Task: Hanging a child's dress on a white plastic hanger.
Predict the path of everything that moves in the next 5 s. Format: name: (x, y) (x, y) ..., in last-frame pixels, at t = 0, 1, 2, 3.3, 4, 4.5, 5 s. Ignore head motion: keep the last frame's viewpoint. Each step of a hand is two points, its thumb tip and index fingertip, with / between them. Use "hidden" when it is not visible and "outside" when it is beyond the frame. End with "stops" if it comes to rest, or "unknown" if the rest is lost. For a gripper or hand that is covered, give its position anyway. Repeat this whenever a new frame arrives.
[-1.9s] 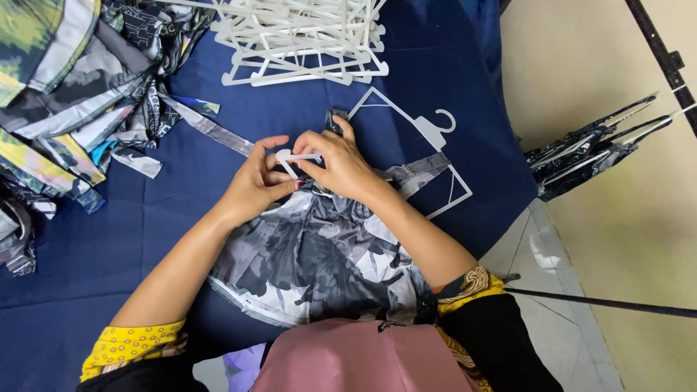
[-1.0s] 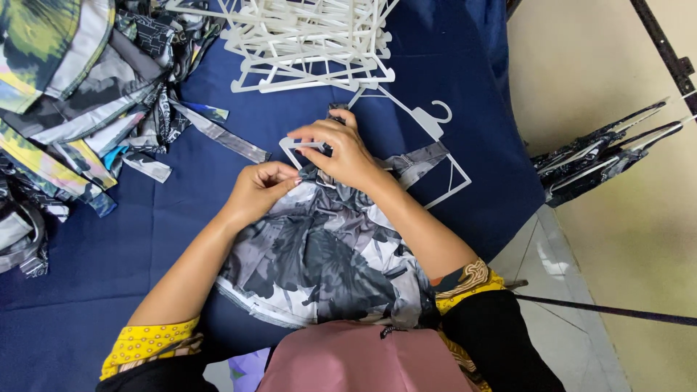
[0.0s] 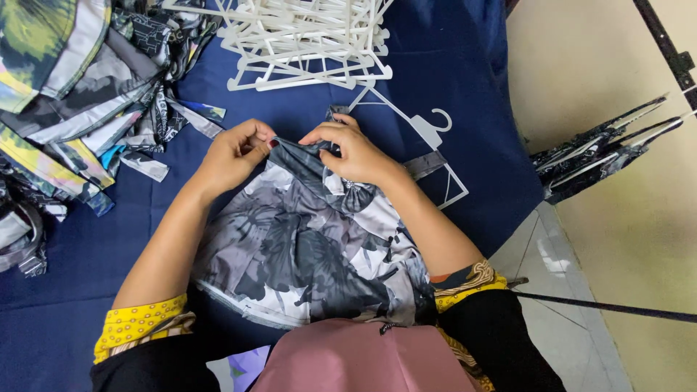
grey floral child's dress with bow: (313, 232) (317, 235) (322, 237) (317, 236) (343, 208) (331, 216) (341, 177)
white plastic frame hanger: (376, 158) (367, 154) (368, 160) (353, 148) (373, 81) (350, 77) (371, 53)
left hand: (272, 146)/(272, 141) (284, 148)/(283, 154) (311, 174)/(300, 162) (274, 159)/(265, 155) (341, 162)/(332, 122) (400, 161)/(398, 154) (281, 125)/(283, 109)
right hand: (322, 156)/(304, 145) (363, 122)/(363, 110) (329, 91)/(353, 95) (427, 73)/(436, 60) (453, 60)/(446, 64) (436, 46)/(427, 51) (467, 17)/(455, 18)

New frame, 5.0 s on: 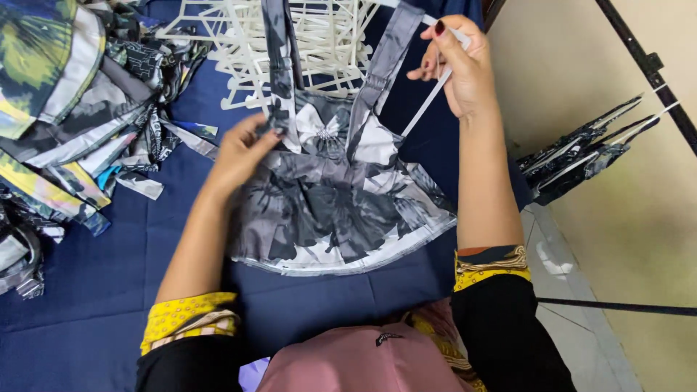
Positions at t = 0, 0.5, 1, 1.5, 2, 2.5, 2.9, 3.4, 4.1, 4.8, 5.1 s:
grey floral child's dress with bow: (332, 183) (325, 178) (326, 181) (329, 183) (329, 182) (330, 185) (331, 185) (332, 186) (332, 184) (319, 155) (332, 169)
white plastic frame hanger: (354, 65) (301, 59) (325, 61) (326, 68) (329, 65) (329, 66) (332, 66) (330, 70) (334, 67) (292, 32) (315, 70)
left hand: (273, 136)/(274, 121) (273, 130)/(269, 130) (266, 131)/(267, 119) (279, 146)/(270, 139) (267, 133)/(271, 134) (257, 134)/(266, 133) (271, 138)/(271, 127) (283, 141)/(273, 128) (275, 137)/(278, 130) (241, 98)/(246, 97) (257, 109)/(262, 106)
right hand: (439, 29)/(429, 30) (367, 120)/(381, 108) (385, 121)/(373, 130) (383, 126)/(379, 122) (391, 124)/(382, 124) (394, 124)/(384, 131) (396, 126)/(386, 129) (387, 129)/(383, 129) (398, 124)/(387, 130) (400, 167)/(398, 164) (425, 195)/(419, 193)

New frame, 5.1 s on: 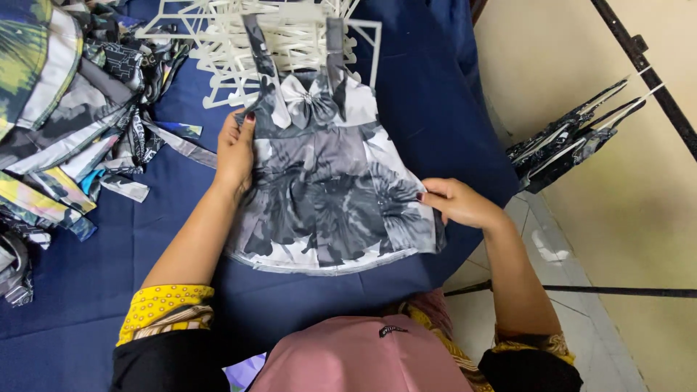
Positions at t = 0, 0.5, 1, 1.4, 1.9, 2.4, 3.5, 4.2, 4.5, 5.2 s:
grey floral child's dress with bow: (325, 172) (326, 177) (326, 182) (328, 181) (332, 172) (328, 163) (330, 188) (327, 182) (325, 178) (325, 176)
white plastic frame hanger: (303, 71) (318, 60) (322, 82) (326, 78) (345, 56) (339, 71) (328, 90) (326, 73) (331, 62) (331, 52)
left hand: (245, 113)/(250, 110) (255, 118)/(260, 110) (260, 152)/(246, 129) (266, 177)/(255, 167) (256, 212)/(249, 207) (241, 207)/(225, 179) (276, 136)/(264, 133) (270, 133)/(261, 129) (271, 132)/(263, 122) (279, 146)/(273, 132)
right hand: (420, 195)/(413, 193) (383, 138)/(383, 120) (386, 117)/(383, 120) (381, 105)/(380, 103) (397, 91)/(393, 87) (380, 223)/(379, 195) (381, 107)/(381, 105) (389, 99)/(381, 90) (392, 95)/(384, 83) (396, 94)/(391, 76)

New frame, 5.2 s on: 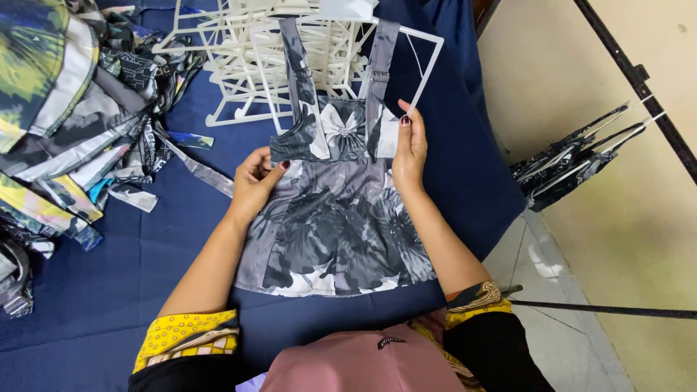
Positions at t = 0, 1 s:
white plastic frame hanger: (343, 78) (363, 74)
right hand: (404, 119)/(400, 102) (425, 115)/(420, 98)

